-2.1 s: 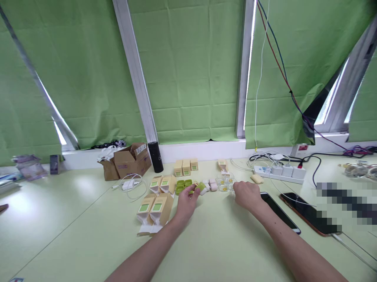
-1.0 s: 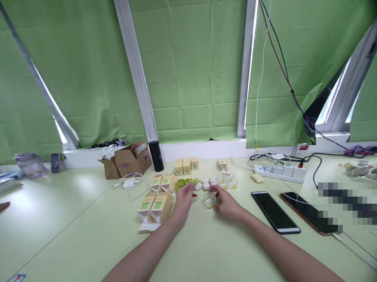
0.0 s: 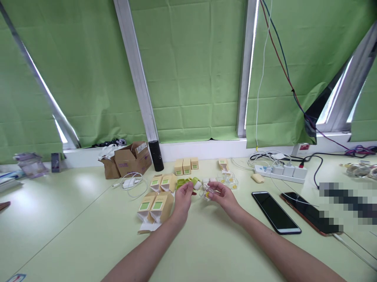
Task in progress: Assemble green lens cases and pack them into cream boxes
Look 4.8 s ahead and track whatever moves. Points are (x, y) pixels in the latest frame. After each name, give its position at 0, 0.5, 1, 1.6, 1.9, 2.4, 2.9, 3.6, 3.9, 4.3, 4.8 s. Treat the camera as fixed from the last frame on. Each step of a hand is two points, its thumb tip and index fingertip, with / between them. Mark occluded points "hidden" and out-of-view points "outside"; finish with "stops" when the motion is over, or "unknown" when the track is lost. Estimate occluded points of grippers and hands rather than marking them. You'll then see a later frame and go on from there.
green lens case insert: (197, 184) (199, 185) (200, 186) (202, 187) (203, 187) (205, 187) (206, 186) (207, 186) (209, 187) (208, 186) (207, 189)
left hand: (193, 182)/(196, 186) (196, 183)/(197, 189) (198, 184)/(199, 188) (201, 186)/(200, 186) (202, 187)/(201, 185) (202, 188)/(200, 184) (207, 197)/(202, 185) (206, 197)/(200, 184) (205, 197)/(201, 185) (205, 191)/(199, 182) (206, 197)/(198, 181)
right hand: (209, 194)/(209, 186) (210, 190)/(210, 188) (208, 193)/(208, 188) (208, 194)/(208, 188) (208, 194)/(208, 188) (210, 192)/(210, 185) (211, 190)/(211, 180) (215, 185)/(209, 182) (216, 185)/(210, 185) (214, 187)/(213, 180) (208, 196)/(212, 179)

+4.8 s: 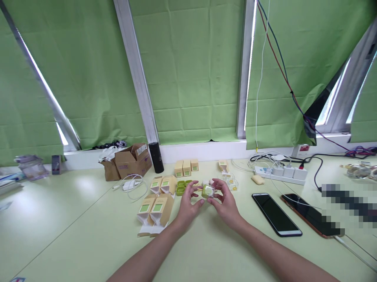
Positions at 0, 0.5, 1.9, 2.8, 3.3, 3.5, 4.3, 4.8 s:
green lens case insert: (207, 191) (204, 194) (205, 201) stops
clear plastic case shell: (209, 191) (206, 194) (205, 204) stops
cream box with green label: (223, 166) (223, 166) (223, 165) (212, 153) (196, 169) (198, 169) (205, 188) (205, 190)
left hand: (206, 199)/(198, 183) (207, 201)/(201, 184) (207, 207)/(204, 193) (194, 187)/(195, 182) (200, 176)/(200, 172) (200, 177)/(198, 172) (194, 192)/(200, 186) (196, 198)/(202, 195)
right hand: (208, 198)/(213, 181) (208, 202)/(211, 183) (220, 171)/(224, 169) (214, 165)/(219, 154) (207, 195)/(207, 175) (214, 193)/(207, 179) (221, 188)/(217, 180) (220, 190)/(215, 181)

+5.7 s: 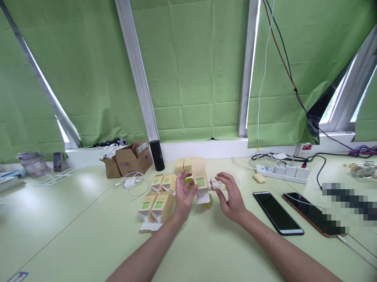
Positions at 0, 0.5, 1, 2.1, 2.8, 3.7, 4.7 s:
cream box with green label: (200, 179) (203, 179) (204, 179) (205, 181) stops
left hand: (196, 184)/(186, 171) (197, 184)/(190, 175) (198, 183)/(192, 177) (205, 190)/(203, 181) (204, 189)/(203, 182) (205, 190)/(204, 182) (210, 198)/(205, 178)
right hand: (219, 190)/(215, 179) (215, 193)/(209, 182) (214, 192)/(208, 183) (213, 191)/(209, 181) stops

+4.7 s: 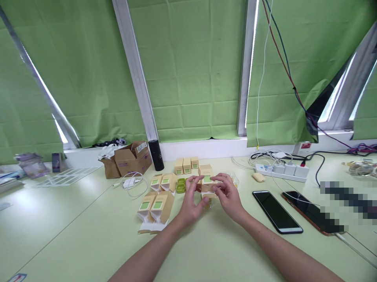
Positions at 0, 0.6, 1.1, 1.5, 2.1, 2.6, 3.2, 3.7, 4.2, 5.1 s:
cream box with green label: (207, 180) (205, 180) (204, 179) (204, 179) (203, 178) (203, 178) (203, 177) (203, 178) (203, 173) (194, 175)
left hand: (209, 197)/(204, 178) (204, 192)/(201, 179) (203, 191)/(200, 180) (202, 191)/(199, 181) (202, 190)/(199, 181) (202, 190)/(199, 182) (202, 188)/(199, 182) (201, 187)/(200, 182) (201, 188)/(199, 177) (198, 183)/(190, 176)
right hand: (214, 186)/(211, 180) (213, 187)/(208, 181) (213, 190)/(208, 182) (212, 192)/(207, 184) (211, 192)/(206, 184) (211, 191)/(206, 184) (211, 190)/(207, 185) (212, 189)/(206, 185) (209, 193)/(204, 185) (209, 200)/(200, 187)

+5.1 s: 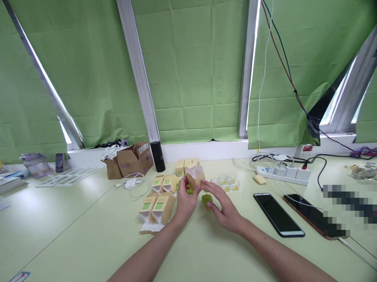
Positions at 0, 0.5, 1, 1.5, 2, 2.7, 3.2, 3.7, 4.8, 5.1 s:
green lens case insert: (207, 200) (209, 198) (216, 193) (216, 193) (216, 193) (217, 193) (220, 181) (211, 183) (209, 191) (209, 194)
clear plastic case shell: (207, 205) (209, 203) (216, 198) (216, 197) (216, 198) (217, 197) (219, 184) (210, 184) (209, 194) (208, 197)
cream box with green label: (196, 176) (194, 181) (203, 198) (203, 198) (204, 199) (206, 197) (206, 198) (209, 203) stops
left hand: (200, 185)/(192, 177) (196, 189)/(191, 179) (201, 204)/(201, 190) (195, 191)/(196, 188) (197, 187)/(200, 185) (195, 197)/(198, 184) (195, 197)/(199, 185) (198, 200)/(204, 188) stops
right hand: (210, 202)/(202, 188) (215, 204)/(210, 197) (222, 199)/(217, 194) (222, 199)/(218, 194) (222, 199)/(218, 193) (222, 200)/(218, 193) (223, 186)/(222, 179) (216, 188)/(213, 178) (215, 197)/(209, 187) (215, 201)/(209, 193)

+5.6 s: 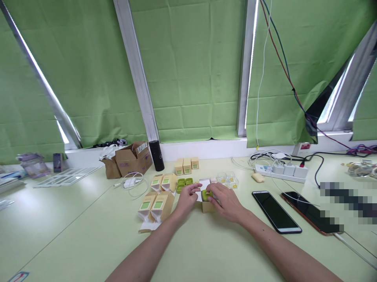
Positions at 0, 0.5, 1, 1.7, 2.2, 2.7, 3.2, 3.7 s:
left hand: (196, 198)/(203, 187) (197, 199)/(203, 187) (197, 199)/(203, 186) (197, 197)/(203, 186) (198, 190)/(203, 187) (202, 192)/(202, 186) (207, 192)/(202, 187) (206, 194)/(202, 187)
right hand: (212, 196)/(208, 196) (211, 191)/(208, 193) (209, 193)/(206, 195) (214, 187)/(210, 187) (220, 188)/(214, 182) (219, 188)/(215, 181) (219, 189)/(216, 181) (219, 191)/(216, 181)

